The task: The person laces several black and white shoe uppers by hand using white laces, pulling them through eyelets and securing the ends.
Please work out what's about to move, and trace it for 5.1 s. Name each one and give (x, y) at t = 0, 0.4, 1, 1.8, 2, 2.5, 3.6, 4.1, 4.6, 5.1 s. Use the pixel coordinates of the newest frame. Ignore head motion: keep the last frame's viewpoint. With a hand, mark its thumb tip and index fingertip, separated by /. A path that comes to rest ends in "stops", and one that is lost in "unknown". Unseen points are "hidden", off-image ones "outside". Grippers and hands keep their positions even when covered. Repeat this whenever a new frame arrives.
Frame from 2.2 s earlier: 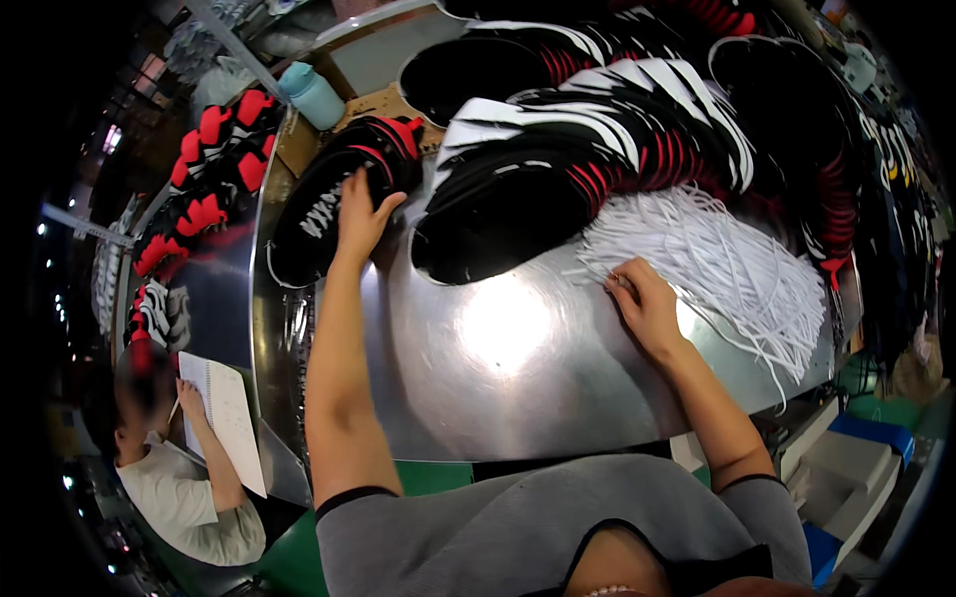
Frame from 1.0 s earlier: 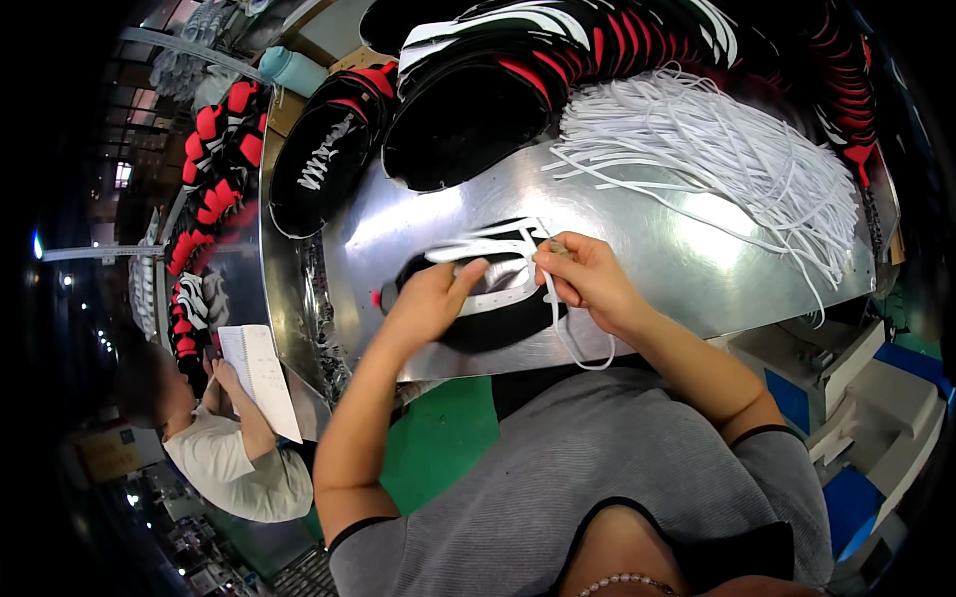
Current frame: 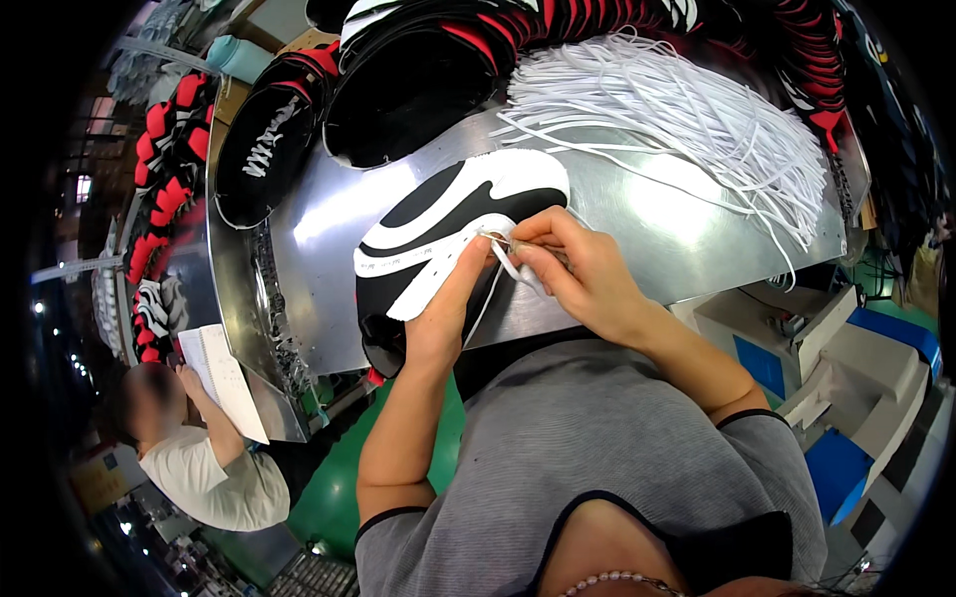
black and white striped shoe upper: (456, 246) (451, 243) (436, 260) (422, 210) (347, 181) (462, 231) (487, 235) (474, 240) (471, 235) (475, 225)
white shoelace: (500, 272) (496, 267) (500, 266) (488, 231) (454, 228) (543, 253) (507, 210) (534, 281) (524, 284) (523, 278)
small lacing hook tool: (535, 249) (535, 247) (532, 245) (528, 242) (574, 302) (566, 212) (533, 242) (652, 165) (594, 194) (596, 196)
left hand: (483, 244)/(486, 227) (479, 241)/(491, 232) (472, 252)/(471, 232) (443, 258)/(431, 241) (368, 239)/(352, 224) (486, 265)/(473, 246) (506, 244)/(493, 241) (481, 294)/(503, 273) (489, 244)/(489, 244) (448, 231)/(446, 229)
right hand: (524, 250)/(523, 243) (523, 247)/(517, 242) (525, 231)/(522, 207) (501, 257)/(515, 255) (561, 309)/(576, 306) (533, 236)/(528, 224) (533, 245)/(544, 238) (611, 204)/(608, 193) (550, 219)/(572, 185) (559, 206)/(577, 189)

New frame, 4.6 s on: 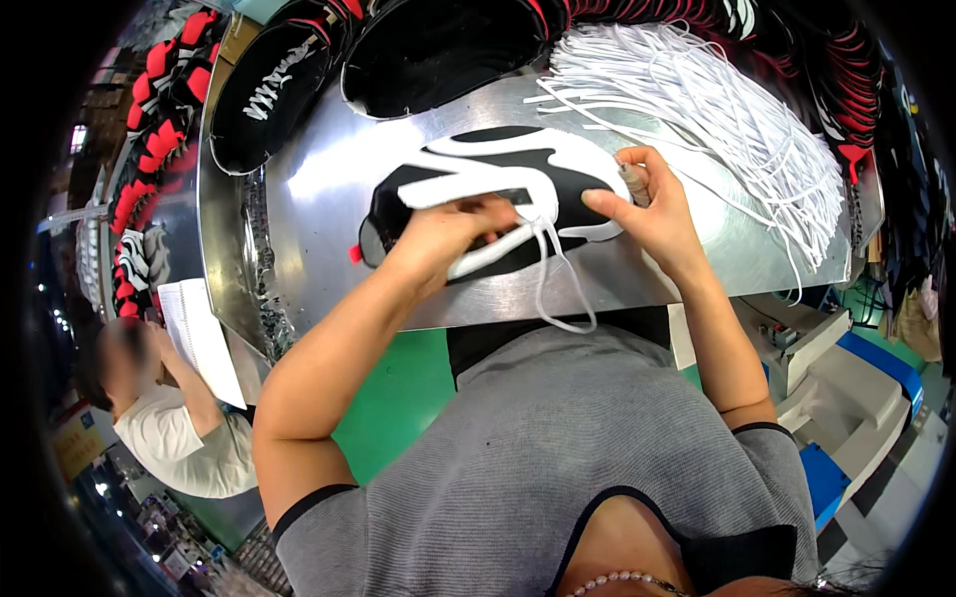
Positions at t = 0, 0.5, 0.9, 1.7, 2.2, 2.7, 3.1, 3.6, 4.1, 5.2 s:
black and white striped shoe upper: (493, 201) (500, 191) (514, 205) (550, 192) (516, 210) (523, 211) (518, 206) (523, 214) (528, 227) (540, 204)
white shoelace: (547, 261) (546, 254) (385, 221) (591, 213) (575, 230) (572, 234) (571, 239) (580, 238) (464, 194) (560, 225)
small lacing hook tool: (633, 179) (633, 182) (657, 179) (667, 197) (596, 183) (583, 200) (568, 201) hidden hidden hidden
left hand: (515, 214)/(513, 214) (473, 194)/(470, 192) (211, 279)/(209, 284) (575, 180)/(570, 173) (539, 164)/(543, 211) (542, 196)/(537, 208) (538, 210)/(537, 211) (544, 209)/(543, 202) (278, 271)/(271, 232) (557, 246)/(548, 231)
right hand: (586, 197)/(609, 165) (596, 185)/(612, 170) (625, 178)/(637, 168) (636, 197)/(634, 175) (563, 185)/(575, 161) (573, 200)/(583, 191) (571, 205)/(581, 197) (570, 164)/(567, 162) (561, 150)/(564, 139) (562, 238)/(571, 222)

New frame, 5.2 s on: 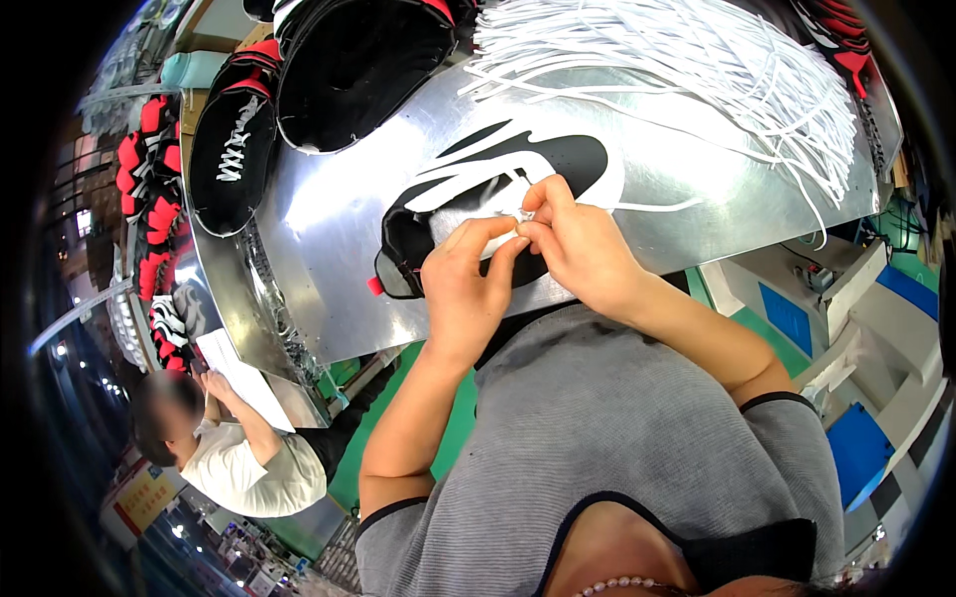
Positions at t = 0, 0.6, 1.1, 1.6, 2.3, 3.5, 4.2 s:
black and white striped shoe upper: (493, 201) (492, 217) (482, 239) (491, 232) (490, 213) (483, 187) (492, 189)
white shoelace: (523, 216) (517, 252) (522, 245) (513, 241) (521, 207) (527, 181) (530, 168)
small lacing hook tool: hidden (515, 224) (505, 178) (521, 213) hidden hidden (589, 180)
left hand: (522, 241)/(507, 228) (514, 265)/(503, 269) (493, 229)/(446, 195) (487, 233)/(452, 208) (457, 217)/(427, 182) (508, 214)/(499, 193) (522, 211)/(503, 200)
right hand: (530, 228)/(537, 209) (509, 238)/(500, 220) (481, 206)/(483, 198) (521, 222)/(531, 211) (563, 232)/(579, 203) (557, 232)/(555, 219) (564, 194)/(571, 168)

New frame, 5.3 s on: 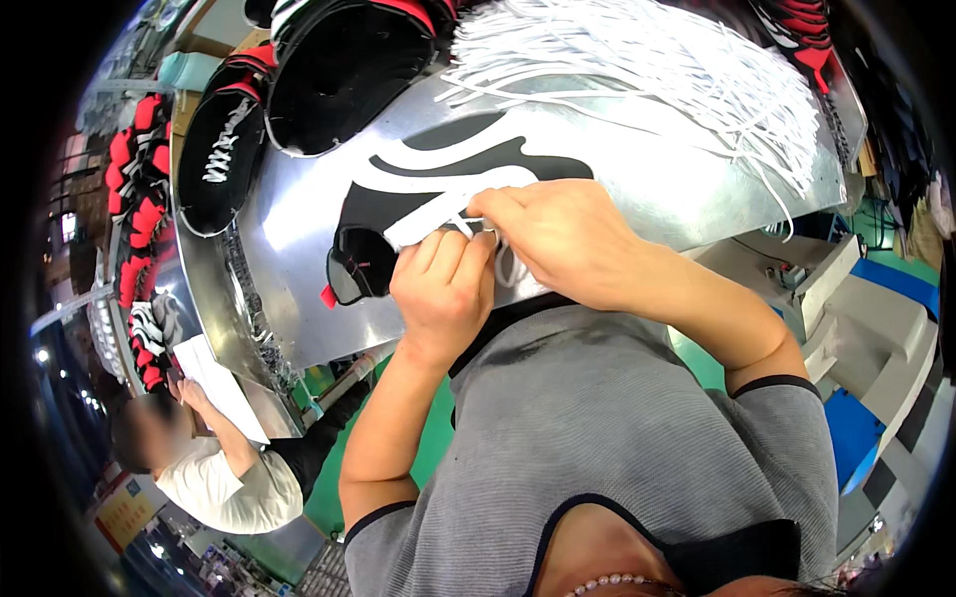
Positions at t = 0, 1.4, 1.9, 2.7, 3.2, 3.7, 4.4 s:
black and white striped shoe upper: (456, 194) (460, 219) (461, 209) (476, 212) (463, 196) (457, 211) (447, 194)
white shoelace: (485, 231) (493, 214) (476, 240) (476, 222) (482, 197) (475, 203) (476, 192)
small lacing hook tool: hidden hidden hidden hidden (519, 270) (526, 223) (507, 237)
left hand: (483, 248)/(489, 241) (483, 211)/(446, 187) (461, 212)/(444, 182) (470, 230)/(449, 176) (442, 201)/(423, 172) (462, 254)/(445, 237) (480, 248)/(463, 229)
right hand: (511, 228)/(494, 209) (503, 194)/(508, 181) (478, 205)/(479, 183) (498, 223)/(482, 212) (507, 272)/(498, 267) (487, 234)/(492, 234) (505, 241)/(516, 235)

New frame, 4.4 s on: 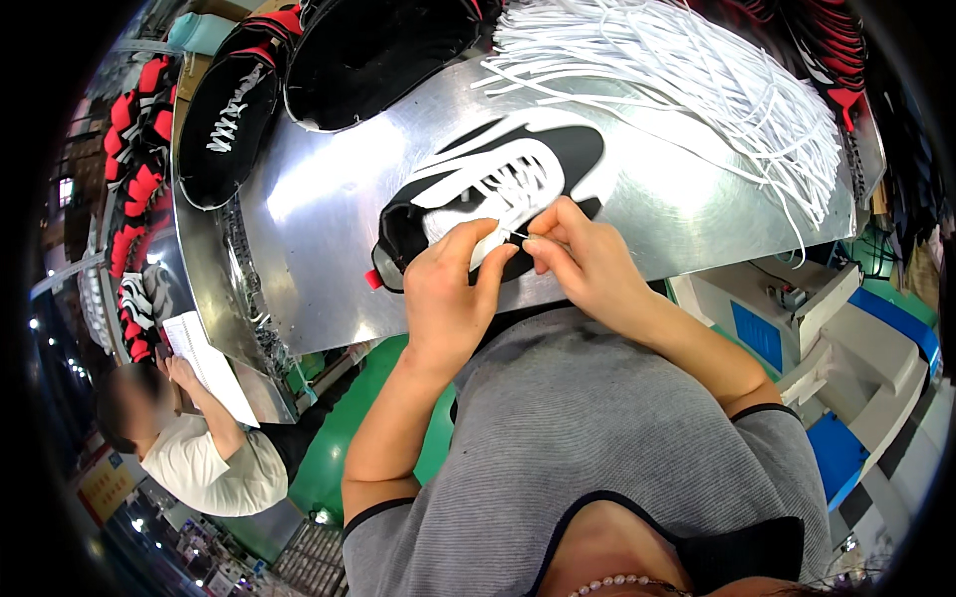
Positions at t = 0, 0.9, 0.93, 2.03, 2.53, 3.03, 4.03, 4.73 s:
black and white striped shoe upper: (485, 191) (496, 226) (494, 227) (222, 124) stops
black and white shoe upper: (381, 52) (381, 52) (381, 52) (381, 52) (337, 179) (412, 191) (435, 200) (441, 247)
white shoelace: (514, 191) (526, 217) (524, 217) (220, 132) stops
white shoelace: hidden hidden hidden (512, 84) (507, 249) (524, 230) (497, 206) (566, 136)
small lacing hook tool: (535, 239) (575, 157) (573, 158) (539, 84) (647, 179) (530, 202) (532, 205) (508, 184)
left hand: (508, 248)/(491, 227) (499, 289)/(481, 264) (500, 289)/(482, 257) (276, 83)/(257, 81) (337, 203)/(312, 192) (410, 206)/(389, 197) (473, 189)/(480, 176) (499, 214)/(498, 191)
right hand: (533, 243)/(543, 238) (556, 166)/(565, 150) (556, 167)/(565, 151) (509, 105)/(510, 100) (611, 201)/(607, 190) (515, 224)/(510, 229) (504, 215)/(508, 210) (503, 187)/(511, 174)

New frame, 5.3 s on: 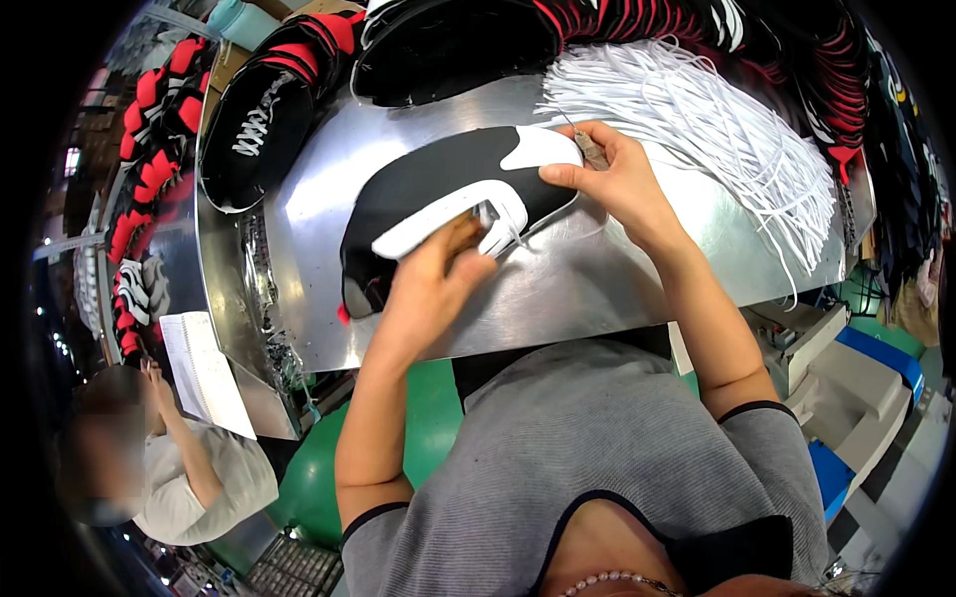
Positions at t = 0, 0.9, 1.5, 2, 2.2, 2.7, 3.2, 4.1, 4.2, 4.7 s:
black and white shoe upper: (456, 206) (438, 171) (506, 238) (516, 225) (514, 225) (526, 236) (502, 239) (534, 226) (561, 227) (582, 216)
white shoelace: (523, 239) (561, 263) (558, 252) (550, 204) (546, 204) (534, 198) (562, 305) (543, 271) (468, 221) (606, 229)
small lacing hook tool: (589, 148) (667, 359) (560, 170) (580, 257) (575, 253) (606, 229) (639, 203) (637, 214) (671, 207) (696, 187)
left hand: (494, 253)/(472, 224) (460, 219)/(445, 198) (542, 242)/(517, 240) (540, 226)/(514, 239) (537, 229)/(515, 237) (540, 254)/(547, 240) (524, 270)/(519, 270) (422, 225)/(423, 224) (303, 228)/(302, 229) (533, 208)/(524, 202)
right hand: (542, 174)/(551, 143) (645, 366)/(654, 361) (528, 179)/(536, 192) (573, 260)/(576, 252) (567, 258)/(574, 249) (560, 251)/(560, 230) (589, 236)/(612, 196) (604, 223)/(615, 202) (640, 212)/(645, 197) (660, 197)/(668, 177)

